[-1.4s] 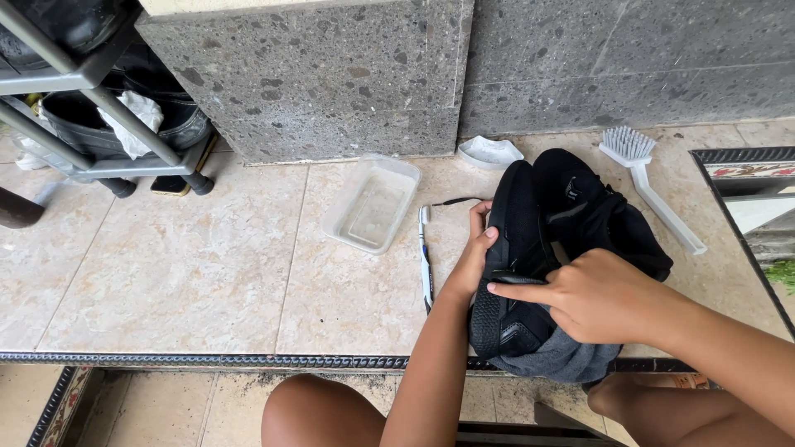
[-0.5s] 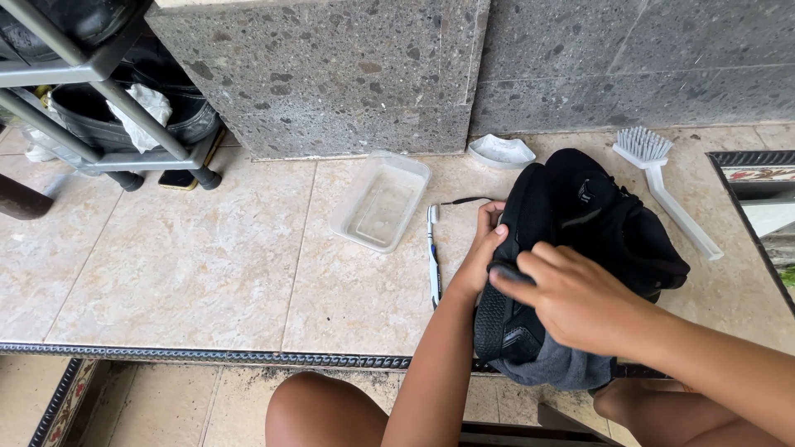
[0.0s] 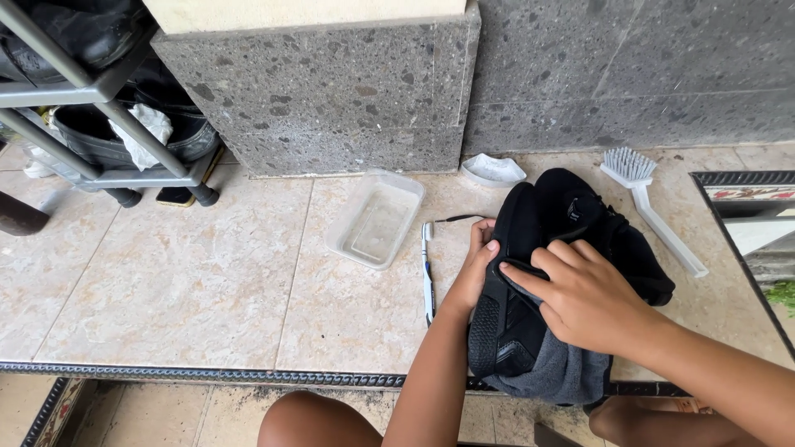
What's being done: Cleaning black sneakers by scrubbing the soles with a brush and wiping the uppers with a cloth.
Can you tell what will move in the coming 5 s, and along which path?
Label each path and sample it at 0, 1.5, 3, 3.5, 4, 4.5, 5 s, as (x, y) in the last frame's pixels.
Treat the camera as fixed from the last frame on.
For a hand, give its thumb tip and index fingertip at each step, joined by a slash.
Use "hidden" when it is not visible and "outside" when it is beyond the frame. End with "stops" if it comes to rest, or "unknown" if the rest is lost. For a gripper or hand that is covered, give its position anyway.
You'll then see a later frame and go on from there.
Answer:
black sneaker: (508, 281) (509, 280) (456, 268) (498, 271) (508, 284) stops
grey and yellow cloth: (562, 363) (596, 358) (619, 286) (628, 345) stops
left hand: (496, 240)/(500, 223) (496, 243)/(500, 224) (418, 245)/(467, 212) (455, 230)/(481, 219) (495, 261)/(477, 212) (473, 280)/(490, 226) (473, 279)/(477, 211)
right hand: (551, 297)/(511, 277) (546, 300)/(504, 281) (600, 259)/(604, 186) (524, 235)/(526, 196) (517, 294)/(527, 237) (539, 284)/(548, 223) (542, 290)/(527, 234)

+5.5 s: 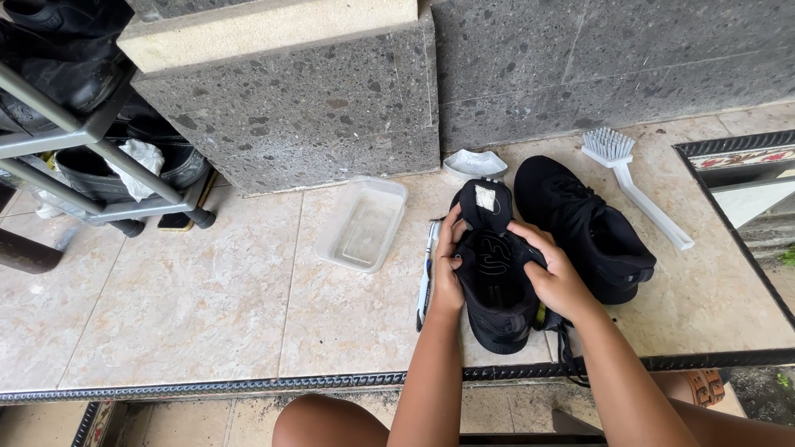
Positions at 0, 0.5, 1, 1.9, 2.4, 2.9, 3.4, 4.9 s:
black sneaker: (494, 271) (495, 268) (491, 272) (491, 272) (493, 273) (487, 274) (532, 247) (478, 278)
left hand: (459, 264)/(462, 203) (468, 261)/(485, 214) (459, 264)/(450, 206) (466, 254)/(480, 218) (492, 250)/(471, 220) (443, 277)/(456, 243) (471, 236)/(487, 211) (487, 268)/(437, 217)
right hand: (536, 271)/(509, 225) (493, 239)/(497, 192) (515, 234)/(502, 233) (515, 248)/(497, 228) (556, 229)/(523, 218) (557, 227)/(533, 212) (609, 244)/(558, 209) (519, 286)/(509, 275)

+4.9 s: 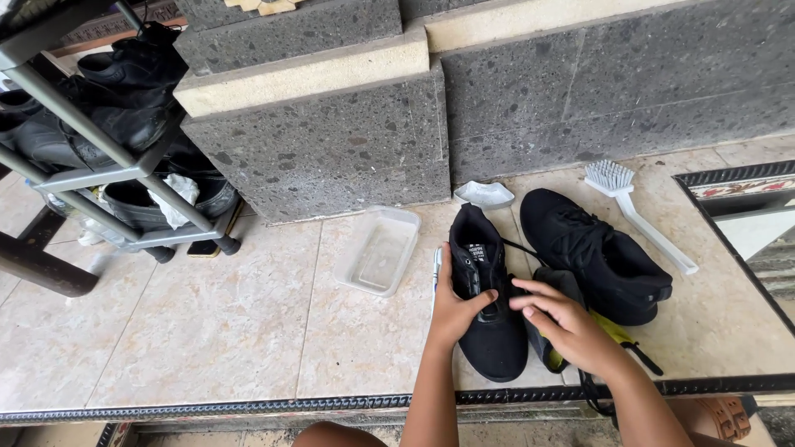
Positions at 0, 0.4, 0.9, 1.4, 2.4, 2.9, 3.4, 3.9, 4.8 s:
grey and yellow cloth: (569, 310) (555, 315) (540, 241) (514, 246) stops
black shoelace: (591, 391) (591, 391) (591, 391) (588, 374) (565, 330) (570, 328) (553, 336) (521, 267) (527, 310)
left hand: (495, 289)/(446, 242) (489, 290)/(443, 239) (485, 294)/(446, 242) (479, 297)/(450, 248) (468, 299)/(451, 253) (495, 291)/(495, 264) (494, 257)/(497, 265) (468, 255)/(478, 260) (512, 296)/(517, 290)
right hand: (526, 307)/(517, 296) (550, 345)/(547, 291) (552, 228)/(553, 213) (610, 323)/(618, 339) (599, 292)/(569, 283) (625, 271)/(616, 274) (557, 330)/(569, 311) (549, 300)/(548, 277) (544, 295)/(542, 269)

